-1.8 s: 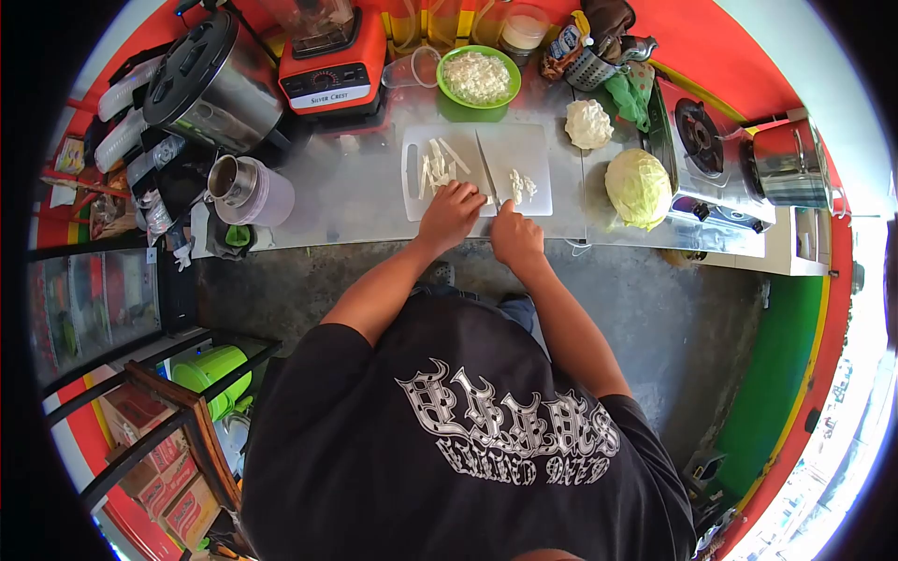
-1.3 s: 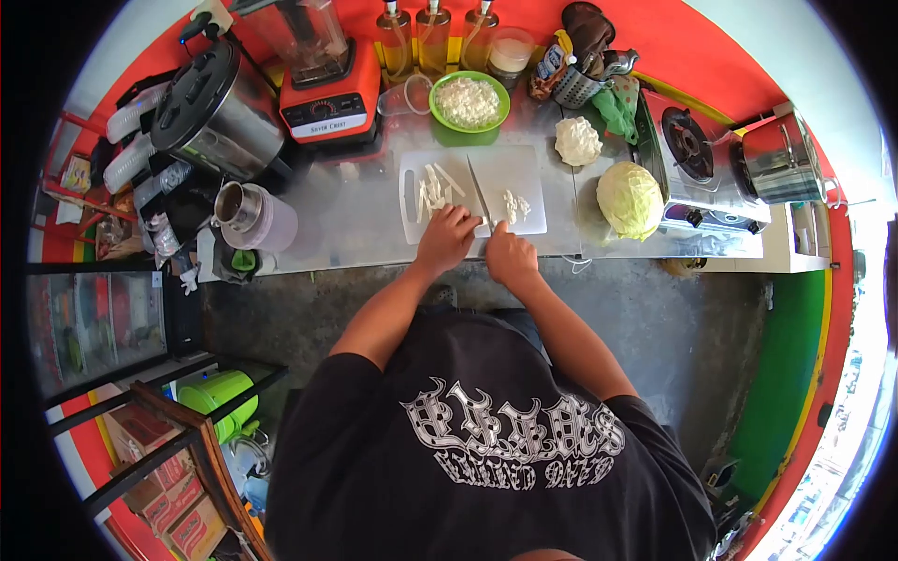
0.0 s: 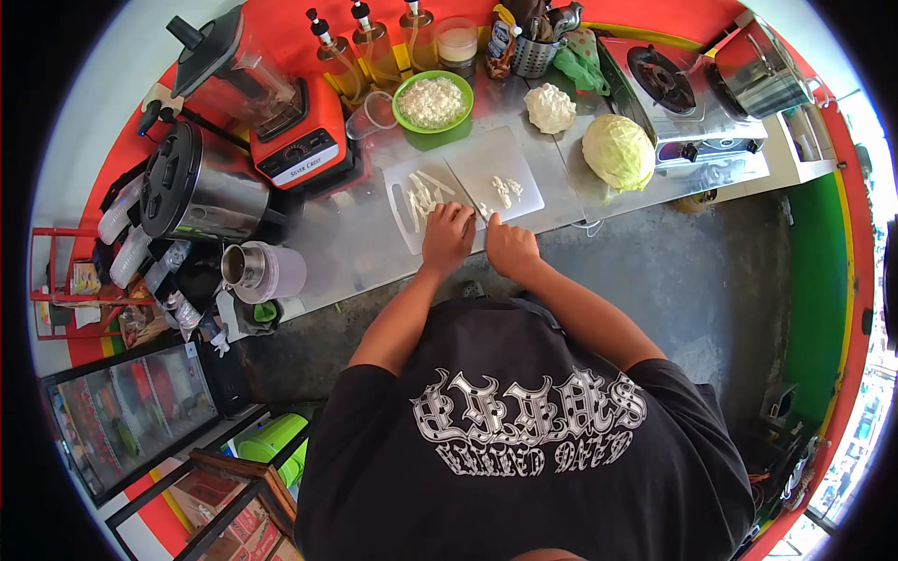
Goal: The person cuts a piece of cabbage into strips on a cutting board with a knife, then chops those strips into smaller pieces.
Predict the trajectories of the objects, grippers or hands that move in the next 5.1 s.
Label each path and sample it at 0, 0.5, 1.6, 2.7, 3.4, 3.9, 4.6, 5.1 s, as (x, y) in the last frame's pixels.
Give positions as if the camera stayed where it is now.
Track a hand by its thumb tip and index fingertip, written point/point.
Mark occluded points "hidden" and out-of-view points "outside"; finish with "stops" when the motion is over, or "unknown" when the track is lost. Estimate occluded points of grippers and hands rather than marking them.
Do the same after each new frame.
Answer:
kitchen knife with black handle: (471, 201) (470, 200) (462, 195) (464, 202) (462, 204) (477, 197) (505, 214) (529, 201)
left hand: (472, 219)/(472, 211) (472, 217)/(472, 211) (469, 216)/(467, 211) (468, 216)/(466, 218) (467, 218)/(463, 216) (459, 215)/(462, 205) (422, 188)/(421, 172) (439, 169)/(431, 164)
right hand: (497, 234)/(500, 227) (495, 236)/(499, 229) (483, 228)/(493, 224) (488, 231)/(493, 222) (488, 236)/(493, 231) (493, 221)/(504, 213) (534, 237)/(540, 230) (548, 228)/(556, 223)

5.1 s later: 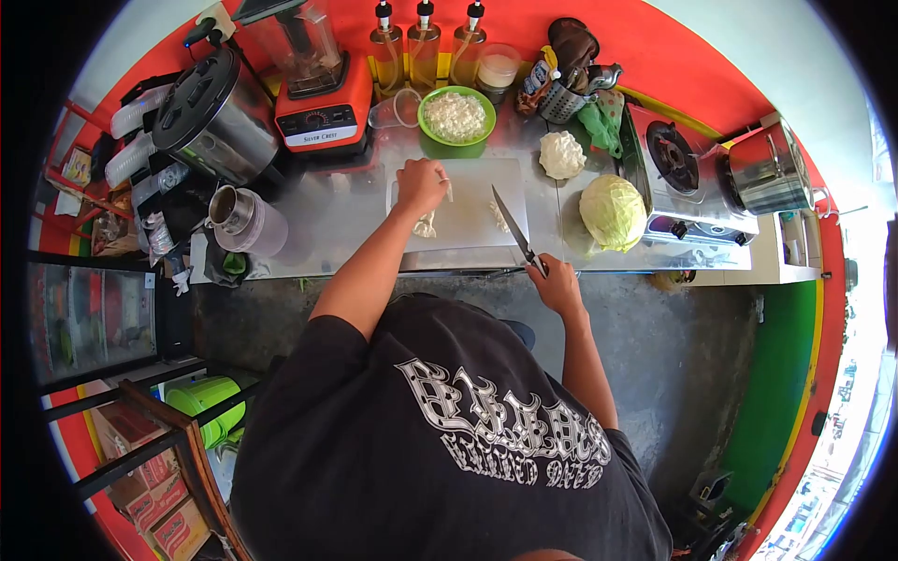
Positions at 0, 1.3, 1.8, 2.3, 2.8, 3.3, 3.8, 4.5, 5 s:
kitchen knife with black handle: (518, 234) (486, 227) (481, 223) (478, 218) (476, 214) stops
pale cabbage strip: (448, 187) (463, 223) stops
left hand: (443, 180)/(437, 173) (442, 236)/(451, 227) stops
right hand: (529, 263)/(537, 261) (500, 263)/(504, 260) (491, 254)/(494, 253) (486, 253)/(491, 250) (479, 245)/(490, 244) (474, 240)/(489, 240) (474, 247)/(487, 246) (470, 235)/(484, 236) (469, 242)/(480, 243)

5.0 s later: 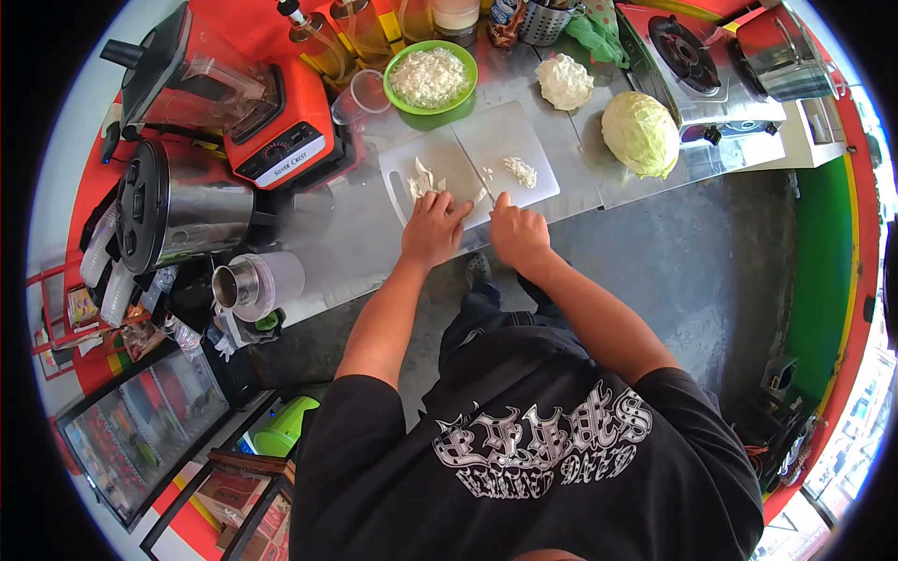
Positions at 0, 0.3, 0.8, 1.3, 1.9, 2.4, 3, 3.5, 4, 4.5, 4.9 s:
kitchen knife with black handle: (484, 182) (483, 185) (480, 183) (477, 177) (473, 180) (474, 184) (469, 180) (471, 186) (471, 190) (466, 185) (465, 184)

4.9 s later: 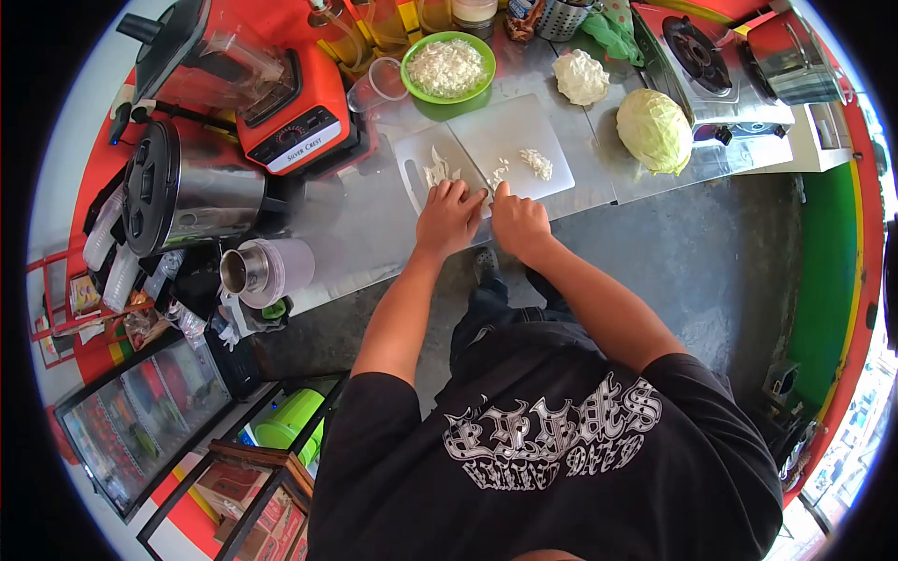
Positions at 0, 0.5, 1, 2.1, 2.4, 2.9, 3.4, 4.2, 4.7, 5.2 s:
kitchen knife with black handle: (481, 174) (478, 176) (482, 184) (472, 180) (470, 178) (496, 208) (535, 203) (528, 200) (551, 174) (522, 176)
pale cabbage strip: hidden hidden hidden hidden hidden hidden (460, 190) (449, 181) (514, 171) (495, 179)
left hand: (477, 204)/(485, 192) (478, 207)/(483, 195) (476, 202)/(475, 191) (474, 201)/(469, 194) (476, 204)/(470, 197) (441, 208)/(439, 197) (458, 233)/(452, 210) (453, 190)/(446, 175) (495, 175)/(492, 169) (485, 184)/(480, 164)
right hand: (499, 207)/(507, 201) (490, 206)/(506, 200) (495, 215)/(508, 212) (486, 215)/(502, 208) (485, 211)/(501, 205) (527, 230)/(537, 217) (567, 218)/(573, 209) (560, 217)/(567, 208) (571, 200)/(583, 196) (543, 200)/(555, 193)

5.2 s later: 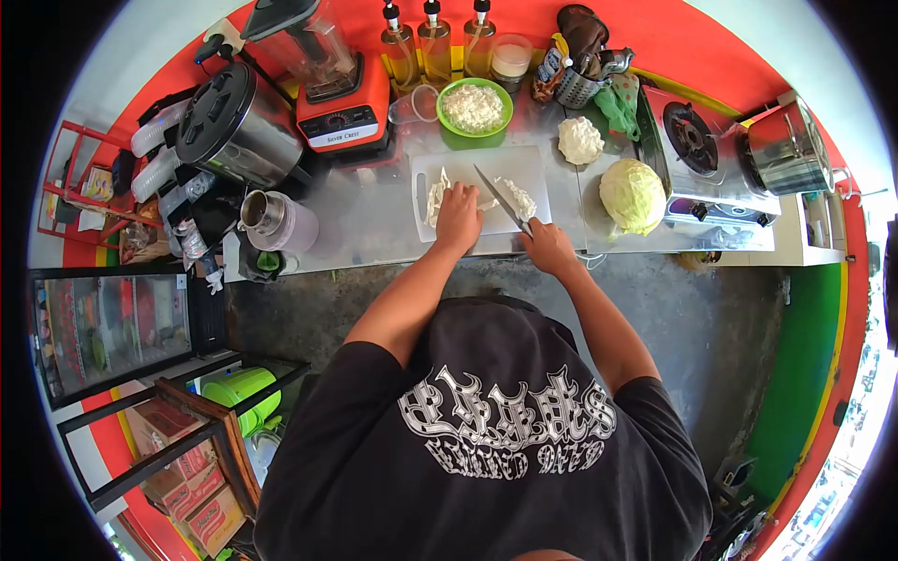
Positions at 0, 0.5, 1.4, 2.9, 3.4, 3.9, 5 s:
kitchen knife with black handle: (508, 208) (503, 208) (495, 201) (493, 204) (487, 198) stops
left hand: (477, 207)/(477, 189) (477, 215)/(491, 205) (477, 209)/(489, 203) (476, 206)/(484, 199) (473, 203)/(473, 201) (470, 204)/(471, 204) (474, 211)/(469, 208)
right hand: (520, 230)/(532, 228) (517, 235)/(525, 231) (509, 236)/(515, 222) (503, 246)/(509, 226) (500, 247)/(507, 223) (504, 237)/(508, 216) (499, 252)/(504, 224)

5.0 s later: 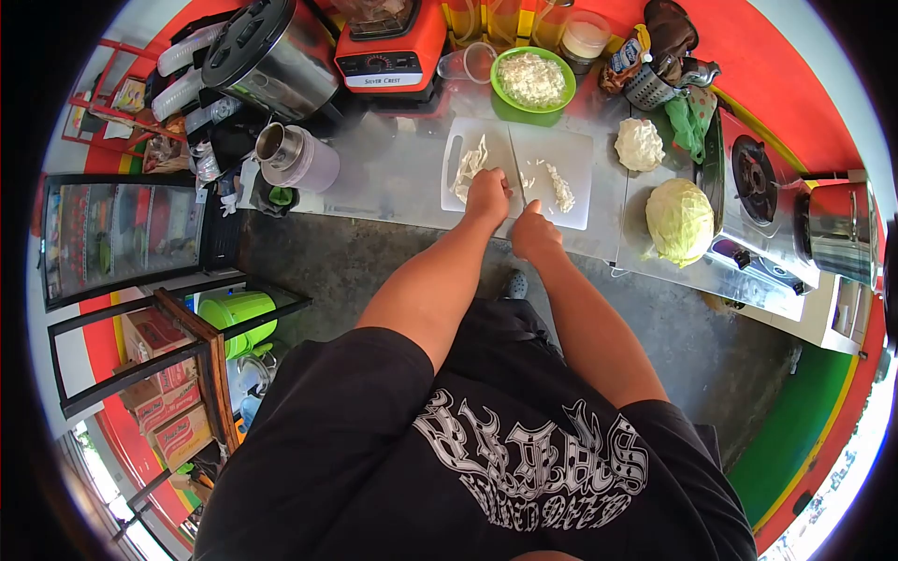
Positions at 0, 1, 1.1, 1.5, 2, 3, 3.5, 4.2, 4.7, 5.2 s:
left hand: (507, 189)/(502, 185) (497, 204)/(510, 193) (490, 207)/(507, 193) (488, 217)/(506, 192) (488, 215)/(504, 191) (488, 220)/(502, 191) (501, 207)/(514, 189) (501, 195)/(500, 198) stops
right hand: (522, 241)/(536, 212) (523, 235)/(535, 207) (526, 231)/(537, 204) (519, 231)/(531, 204) (519, 231)/(529, 203) (510, 232)/(524, 209) (534, 221)/(545, 213) (528, 223)/(534, 211) stops

